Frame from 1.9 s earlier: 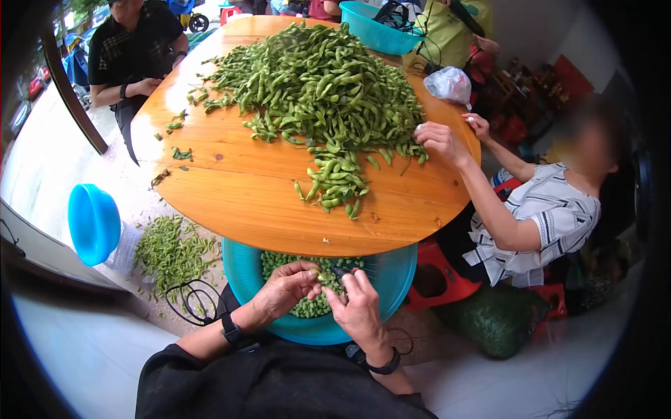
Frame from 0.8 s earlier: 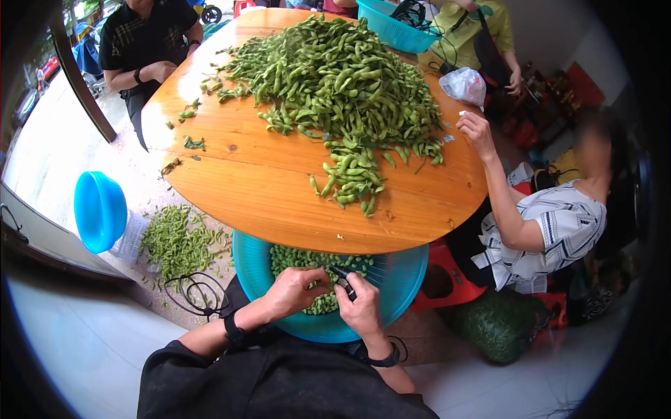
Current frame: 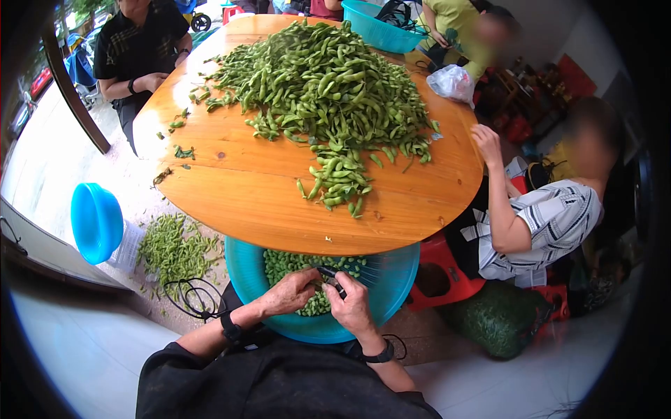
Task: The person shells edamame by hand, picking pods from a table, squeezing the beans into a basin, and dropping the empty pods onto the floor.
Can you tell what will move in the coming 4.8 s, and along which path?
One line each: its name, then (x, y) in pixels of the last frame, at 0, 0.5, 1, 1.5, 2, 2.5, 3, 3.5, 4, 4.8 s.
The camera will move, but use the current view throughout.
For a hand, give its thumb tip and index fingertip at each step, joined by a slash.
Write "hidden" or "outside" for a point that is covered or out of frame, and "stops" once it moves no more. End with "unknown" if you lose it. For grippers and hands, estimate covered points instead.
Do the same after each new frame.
small black snips: (332, 278) (420, 291) (432, 303) (389, 279) (357, 254) (348, 276) (335, 288) (333, 279) (332, 276) (441, 303)
green edamame pod: (320, 284) (401, 292) hidden hidden hidden hidden hidden hidden hidden hidden
green edamame pod: (359, 207) (359, 207) (352, 204) (344, 201) (348, 249) (339, 283) (325, 286) (322, 273) (322, 273) hidden
left hand: (313, 289)/(319, 284) (315, 306)/(324, 298) (358, 216)/(351, 206) (339, 211)/(335, 199) (339, 255)/(341, 256) (329, 285)/(329, 288) (325, 291)/(322, 285) (317, 273)/(324, 271) (320, 274)/(324, 276) (321, 206)/(325, 200)
right hand: (326, 285)/(332, 281) (412, 295)/(412, 299) (429, 304)/(431, 308) (383, 286)/(379, 278) (351, 259)/(344, 259) (349, 285)/(343, 285) (333, 293)/(332, 296) (330, 281)/(330, 278) (330, 278)/(330, 275) (436, 304)/(441, 299)

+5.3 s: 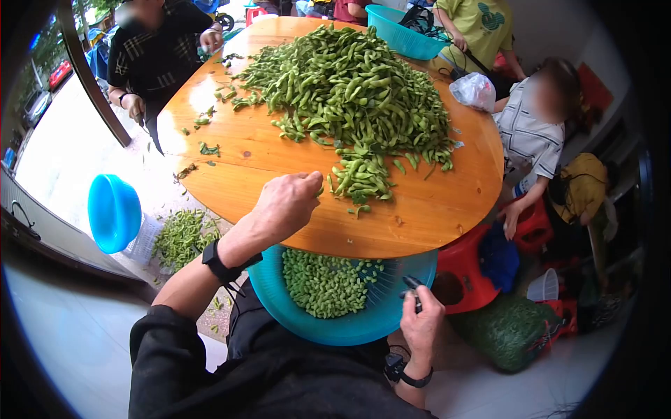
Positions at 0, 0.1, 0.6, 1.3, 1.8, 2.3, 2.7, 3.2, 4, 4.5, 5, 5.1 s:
small black snips: (414, 289) (398, 286) (375, 279) (359, 289) (354, 290) (349, 281) (354, 286) (456, 314) (386, 284) (372, 291) (366, 291) (364, 290)
green edamame pod: (319, 192) (331, 206) (363, 272) (350, 292) (343, 288) (342, 281) (342, 285) (440, 304) hidden hidden hidden hidden
green edamame pod: hidden hidden hidden hidden hidden hidden hidden hidden (371, 283) (356, 290) (353, 293) (352, 294)
left hand: (313, 196)/(308, 190) (323, 216)/(320, 209) (359, 281)/(352, 279) (350, 296)/(352, 286) (339, 286)/(350, 284) (334, 284)/(348, 272) (340, 291)/(347, 270) (356, 274)/(361, 265) (370, 294)/(363, 290) (353, 294)/(349, 294) (351, 297)/(348, 298) (351, 299)/(348, 299)
right hand: (412, 294)/(410, 289) (396, 289)/(395, 292) (369, 282)/(367, 287) (355, 298)/(350, 299) (350, 294)/(351, 291) (348, 286)/(348, 286) (347, 285)/(354, 284) (447, 307)/(456, 306) (378, 286)/(377, 294) (364, 295)/(366, 304) (360, 298)/(353, 296) (361, 299)/(352, 293)

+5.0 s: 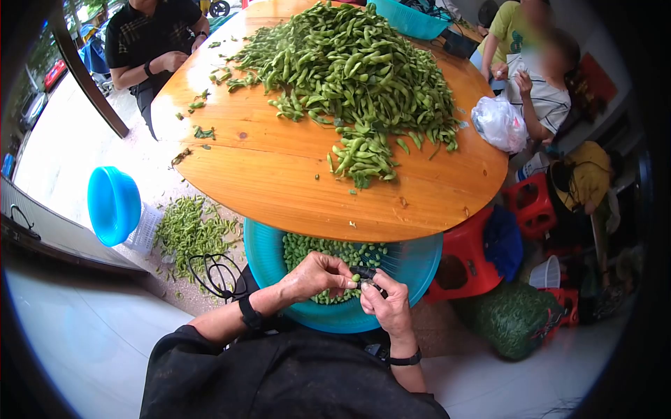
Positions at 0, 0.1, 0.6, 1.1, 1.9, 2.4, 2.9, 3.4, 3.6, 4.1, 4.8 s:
small black snips: (369, 277) (368, 276) (366, 274) (365, 275) (364, 271) (454, 298) (439, 281) (378, 231) (376, 237) (368, 264) (363, 293)
green edamame pod: (355, 279) (355, 280) (359, 281) (353, 281) (355, 276) (438, 299) hidden hidden hidden hidden hidden
green edamame pod: hidden hidden hidden hidden hidden hidden (342, 163) (363, 214) (369, 231) (364, 261) (348, 301)
left hand: (354, 283)/(351, 284) (354, 285)/(351, 286) (355, 279)/(354, 281) (347, 278)/(350, 283) (351, 278)/(350, 285) (339, 265)/(349, 258) (335, 163)/(333, 159) (356, 225)/(355, 219) (361, 241)/(360, 236) (352, 265)/(349, 251) (349, 282)/(348, 286)
right hand: (363, 285)/(355, 282) (364, 286)/(355, 279) (358, 284)/(354, 279) (358, 284)/(362, 284) (356, 280)/(361, 273) (442, 303)/(451, 299) (436, 283)/(432, 288) (373, 240)/(367, 244) (375, 243)/(370, 248) (374, 264)/(368, 265) (359, 300)/(357, 305)

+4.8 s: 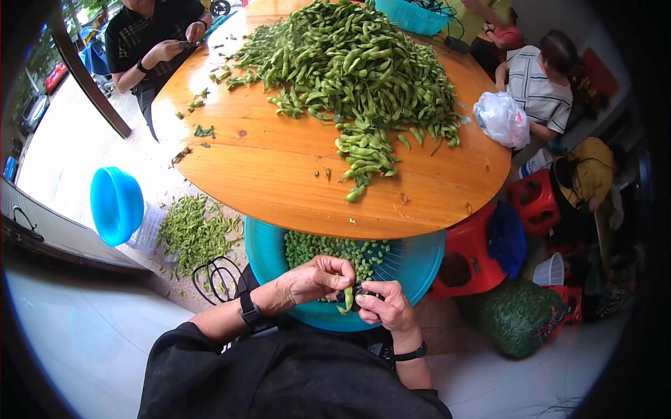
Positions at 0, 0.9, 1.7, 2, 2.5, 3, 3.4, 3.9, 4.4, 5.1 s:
small black snips: (364, 291) (355, 273) (359, 260) (388, 265) (385, 263) (376, 273) (376, 273) (368, 281) (359, 280) (466, 304)
green edamame pod: (348, 299) (347, 274) (349, 263) (374, 256) (379, 261) (360, 259) (357, 260) (353, 266) (348, 276) (463, 287)
left hand: (350, 280)/(348, 284) (345, 269)/(353, 271) (349, 264)/(360, 253) (356, 270)/(364, 274) (362, 279)/(369, 281) (360, 271)/(358, 276) (354, 266)/(355, 276) (355, 284)/(337, 278) (344, 279)/(337, 281) (331, 274)/(341, 267)
right hand: (359, 298)/(358, 303) (351, 282)/(354, 282) (353, 270)/(355, 272) (379, 263)/(380, 277) (385, 265)/(384, 273) (370, 278)/(373, 286) (368, 276)/(370, 283) (359, 284)/(360, 294) (354, 282)/(356, 282) (463, 303)/(464, 302)

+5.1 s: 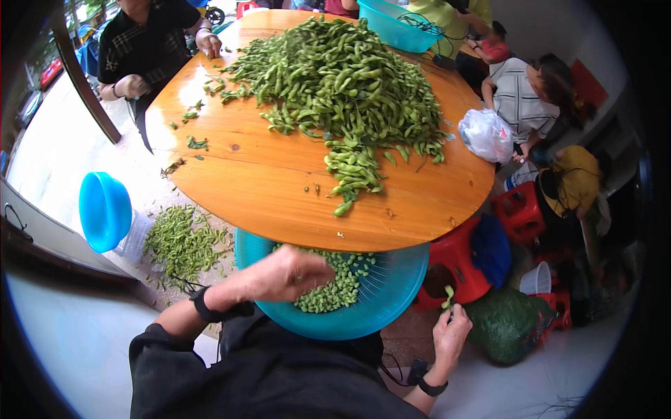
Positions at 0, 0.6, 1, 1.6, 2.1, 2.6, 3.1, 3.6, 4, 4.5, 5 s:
small black snips: (452, 312) (412, 283) (382, 265) (373, 287) (371, 287) (360, 286) (349, 293) (357, 290) stops
green edamame pod: (343, 208) (353, 235) (362, 256) (360, 279) (360, 284) (350, 284) (340, 288) (338, 289) (342, 285) (341, 285) (344, 290)
left hand: (321, 284)/(330, 278) (345, 205)/(340, 195) (359, 263)/(351, 258) (357, 285)/(351, 286) (351, 285)/(344, 280) (347, 287)/(344, 280) (335, 288)/(332, 285) (338, 288)/(339, 289) (339, 291)/(339, 294) (340, 288)/(334, 287) (341, 288)/(338, 300)
right hand: (448, 312)/(449, 311) (411, 288)/(411, 287) (373, 271)/(374, 276) (363, 288)/(363, 293) (365, 291)/(362, 294) (353, 292)/(351, 296) (347, 297)/(348, 296) (348, 300)/(350, 301) (354, 293)/(356, 296) (351, 294)/(348, 298) (349, 294)/(350, 293)

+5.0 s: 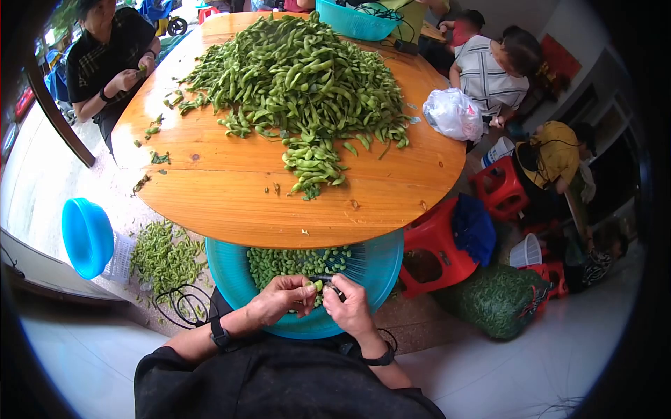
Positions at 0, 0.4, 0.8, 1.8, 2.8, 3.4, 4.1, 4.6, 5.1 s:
small black snips: (331, 284) (326, 282) (319, 284) (320, 286) (325, 280) (436, 295) (411, 286) (350, 272) (341, 275)
green edamame pod: hidden hidden hidden hidden hidden hidden (288, 167) (333, 264) (332, 270)
left hand: (313, 286)/(312, 298) (313, 285)/(304, 282) (313, 290)/(307, 284) (308, 283)/(305, 287) (305, 287)/(319, 285) (292, 312)/(296, 309) (281, 183)/(280, 176) (325, 273)/(324, 272) (319, 278)/(320, 276)
right hand: (323, 291)/(324, 289) (324, 292)/(325, 287) (317, 294)/(319, 289) (317, 291)/(318, 286) (310, 287)/(321, 272) (425, 295)/(430, 295) (405, 284)/(412, 289) (342, 277)/(343, 283) (337, 282)/(339, 287)

